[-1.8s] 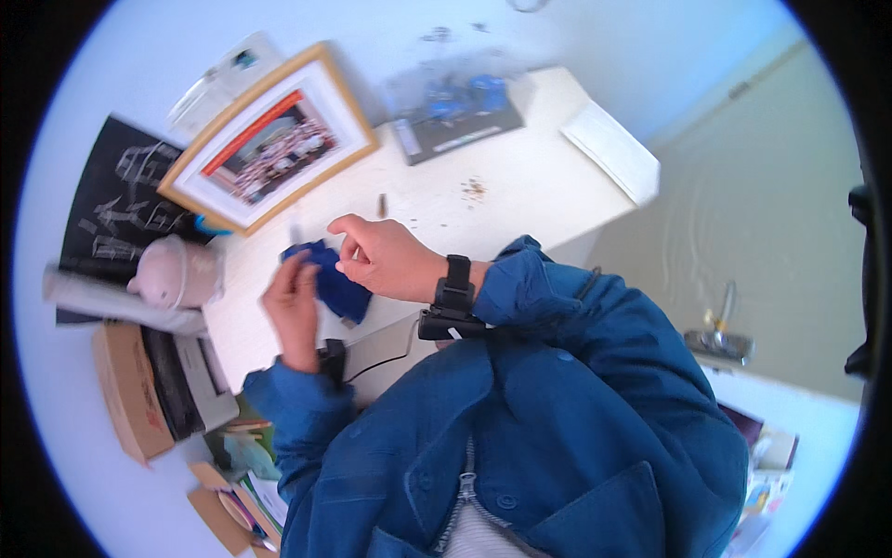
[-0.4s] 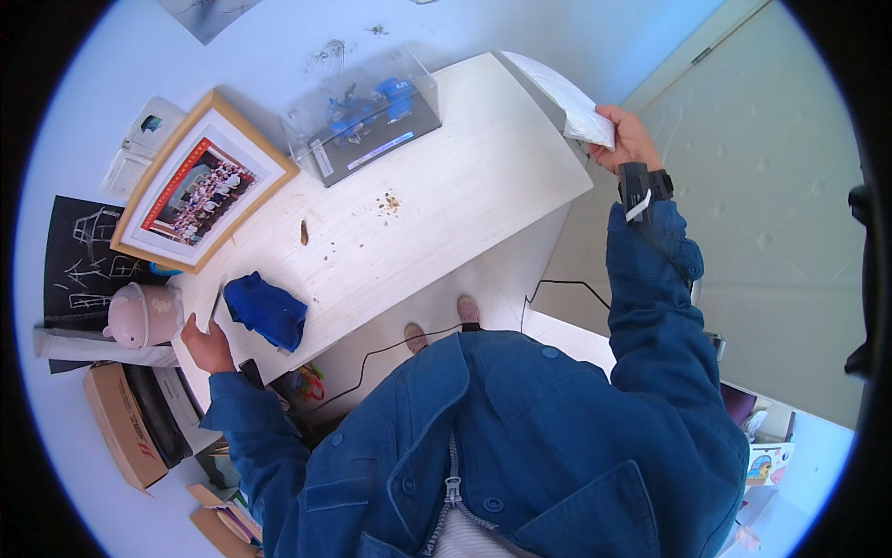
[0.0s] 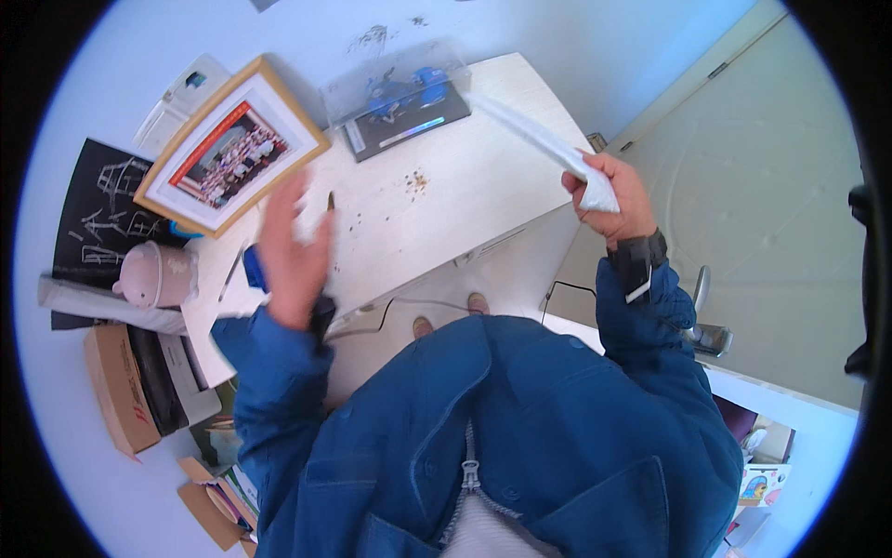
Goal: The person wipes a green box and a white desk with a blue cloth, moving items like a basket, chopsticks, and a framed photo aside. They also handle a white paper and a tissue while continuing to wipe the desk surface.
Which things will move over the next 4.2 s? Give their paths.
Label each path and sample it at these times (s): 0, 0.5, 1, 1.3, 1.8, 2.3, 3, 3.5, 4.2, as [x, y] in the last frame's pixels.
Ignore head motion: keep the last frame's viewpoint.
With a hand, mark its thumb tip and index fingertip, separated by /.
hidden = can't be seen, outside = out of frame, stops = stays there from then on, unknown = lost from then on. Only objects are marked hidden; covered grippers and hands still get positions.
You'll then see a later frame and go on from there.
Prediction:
white paper sheet: [546, 148] [475, 208] [423, 217] [409, 210] [377, 260] [376, 294] [287, 358] [245, 389] [240, 397]
left hand: [325, 218]/[303, 176] [422, 219]/[429, 208] [394, 227]/[393, 218] [347, 237]/[313, 209] [354, 242]/[343, 204] [360, 275]/[365, 264] [346, 338]/[341, 330] [306, 371]/[306, 365] [282, 381]/[274, 349]
right hand: [587, 152]/[565, 151] [568, 189]/[540, 176] [435, 260]/[429, 250] [430, 255]/[427, 239] [447, 262]/[441, 251] [421, 306]/[400, 238] [358, 300]/[371, 301] [332, 313]/[322, 299] [263, 316]/[266, 299]

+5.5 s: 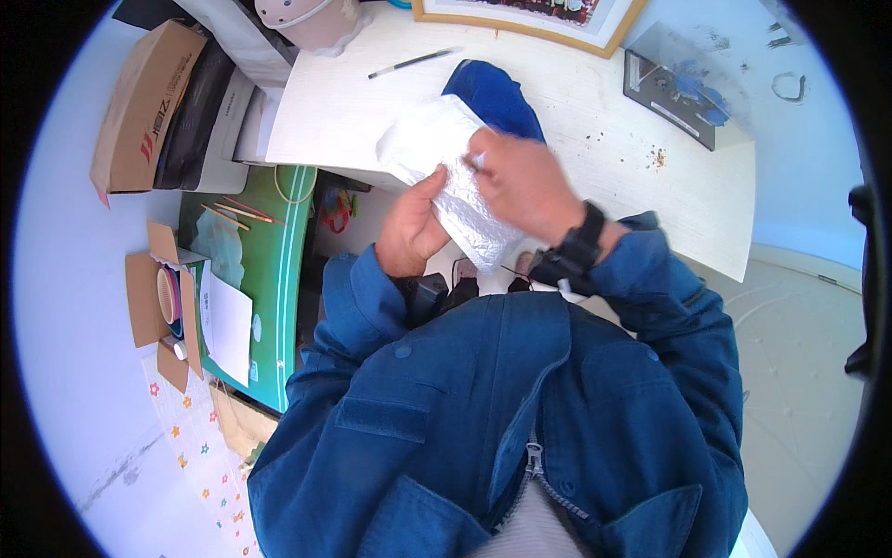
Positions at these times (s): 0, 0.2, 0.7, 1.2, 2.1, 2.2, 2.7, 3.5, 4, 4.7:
blue cloth: [496, 100] [496, 100] [535, 109] [710, 204] [706, 180] [689, 168] [644, 160] [624, 130] [642, 147] [631, 137]
white paper sheet: [446, 174] [433, 177] [428, 197] [441, 205] [489, 261] [506, 250] [538, 245] [525, 248] [527, 255] [536, 240]
small brown scrap: [465, 172] [442, 187] [424, 200] [440, 207] [488, 264] [506, 252] [536, 244] [522, 255] [528, 263] [532, 251]
bunch of brown crumbs: [655, 158] [655, 158] [655, 158] [655, 158] [655, 158] [655, 158] [574, 171] stops
left hand: [443, 168]/[463, 155] [439, 182]/[452, 169] [412, 208]/[432, 192] [424, 210]/[439, 189] [477, 267]/[489, 263] [492, 252]/[505, 248] [526, 244]/[539, 239] [510, 249]/[518, 237] [517, 257]/[524, 243] [524, 245]/[532, 236]
right hand: [487, 164]/[483, 154] [456, 189]/[452, 180] [486, 122]/[480, 95] [716, 194]/[720, 164] [706, 180]/[714, 154] [692, 174]/[696, 144] [648, 163]/[644, 127] [622, 135]/[622, 94] [549, 239]/[543, 209] [636, 151]/[641, 107]

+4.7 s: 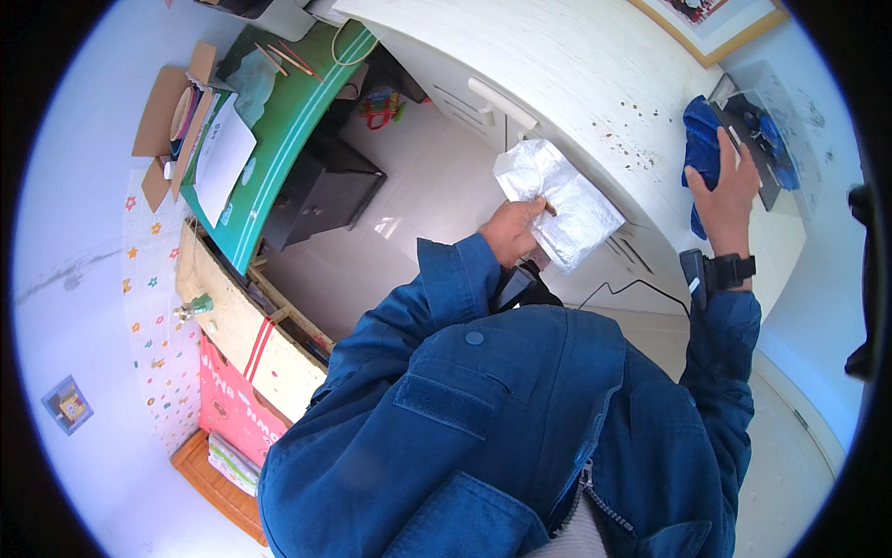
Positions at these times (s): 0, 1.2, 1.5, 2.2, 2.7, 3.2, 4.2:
blue cloth: [701, 151] [650, 130] [652, 87] [683, 69] [565, 124] [703, 164] [627, 115]
white paper sheet: [559, 202] [556, 194] [553, 191] [550, 192] [545, 191] [540, 196] [496, 169]
small brown scrap: [549, 209] [553, 192] [549, 191] [543, 188] [543, 184] [529, 196] hidden
bunch of brown crumbs: [627, 142] [566, 171] [562, 169] [557, 165] [551, 165] [554, 174] [535, 151]
left hand: [544, 200]/[556, 197] [545, 179]/[562, 176] [542, 182]/[558, 176] [534, 174]/[553, 173] [535, 174]/[552, 182] [523, 189]/[544, 186] [494, 167]/[507, 146]
right hand: [699, 169]/[723, 130] [665, 175]/[659, 132] [665, 110]/[654, 78] [688, 96]/[687, 65] [597, 164]/[580, 140] [717, 199]/[719, 168] [648, 163]/[642, 138]

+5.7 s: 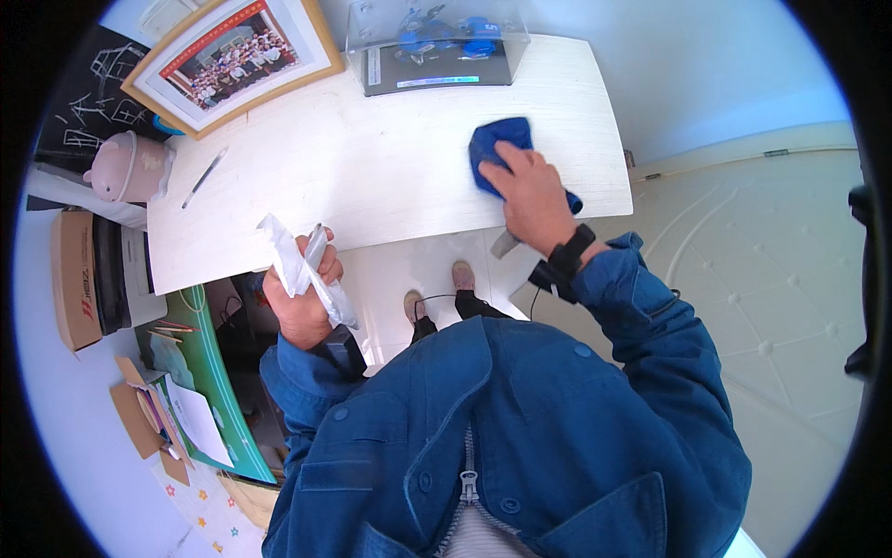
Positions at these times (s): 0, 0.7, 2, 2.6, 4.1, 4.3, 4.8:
blue cloth: [502, 153] [544, 108] [525, 125] [451, 130] [334, 106] [365, 145] [253, 213]
white paper sheet: [305, 271] [330, 273] [345, 268] [330, 269] [234, 291] stops
left hand: [280, 242]/[305, 254] [308, 242]/[333, 234] [327, 224]/[345, 226] [336, 265]/[321, 232] [209, 256]/[224, 253] [211, 258]/[227, 254] [219, 270]/[222, 255]
right hand: [524, 181]/[497, 160] [547, 131]/[527, 114] [541, 144]/[520, 130] [455, 161]/[440, 141] [336, 123]/[330, 100] [364, 163]/[354, 137] [276, 233]/[255, 229]

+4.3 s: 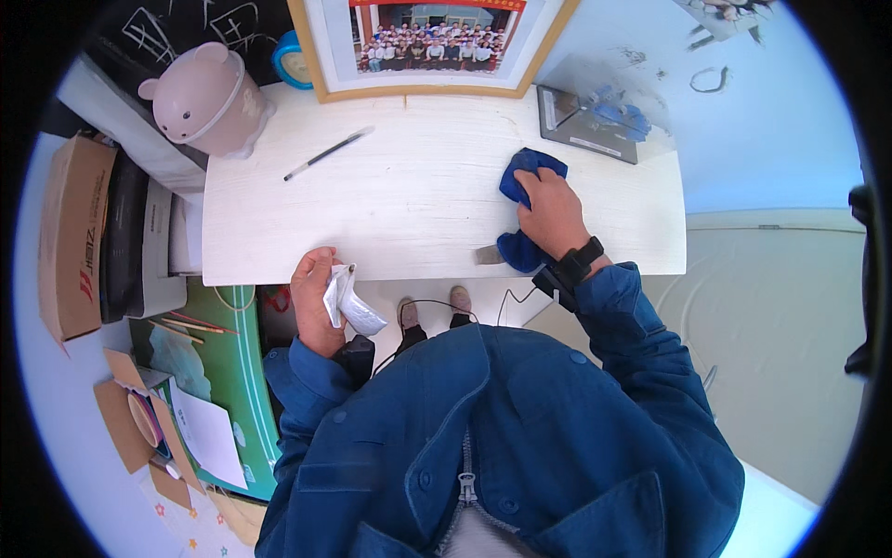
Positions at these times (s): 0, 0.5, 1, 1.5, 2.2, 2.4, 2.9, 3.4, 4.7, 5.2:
blue cloth: [528, 181] [391, 213] [527, 167] [602, 186] [509, 150] [505, 149] [463, 185] [314, 174] [327, 236] [535, 204]
white paper sheet: [350, 300] [338, 298] [340, 295] [343, 296] [346, 296] [349, 298] [355, 298] [331, 334] [323, 331] [324, 313]
left hand: [320, 254]/[335, 252] [331, 271]/[327, 252] [338, 285]/[325, 250] [335, 274]/[329, 250] [319, 255]/[329, 250] [318, 256]/[331, 255] [325, 254]/[331, 252] [302, 294]/[310, 294] [292, 300]/[300, 296] [292, 277]/[300, 278]
right hand: [522, 196]/[517, 170] [416, 243]/[390, 232] [520, 194]/[509, 179] [585, 196]/[583, 177] [507, 166]/[503, 142] [498, 160]/[497, 142] [462, 218]/[444, 189] [323, 200]/[303, 179] [364, 259]/[334, 257] [534, 230]/[518, 201]

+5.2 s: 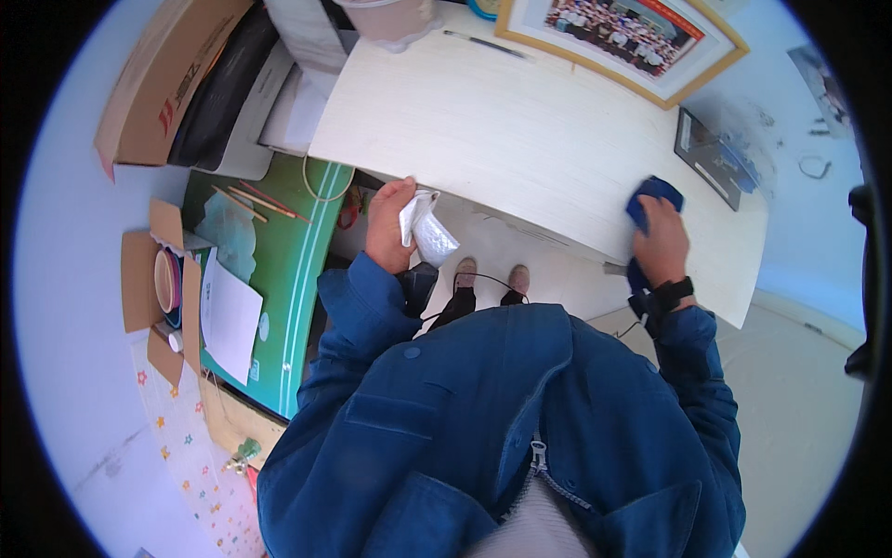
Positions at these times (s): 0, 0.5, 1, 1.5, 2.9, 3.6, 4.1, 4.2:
blue cloth: [652, 206] [342, 115] [574, 205] [462, 149] [474, 110] [533, 83] [623, 120] [585, 96]
white paper sheet: [426, 227] [415, 270] [439, 234] [433, 227] [411, 212] [401, 210] stops
left hand: [409, 180]/[415, 185] [390, 226]/[396, 226] [413, 189]/[419, 190] [393, 181]/[405, 177] [384, 180]/[394, 176] [387, 186]/[393, 179] [396, 200]/[391, 188] [392, 201]/[388, 187]
right hand: [643, 228]/[639, 198] [355, 147]/[336, 137] [592, 243]/[561, 225] [483, 177]/[438, 155] [486, 134]/[458, 116] [538, 92]/[526, 66] [620, 117]/[622, 102] [583, 102]/[582, 83]

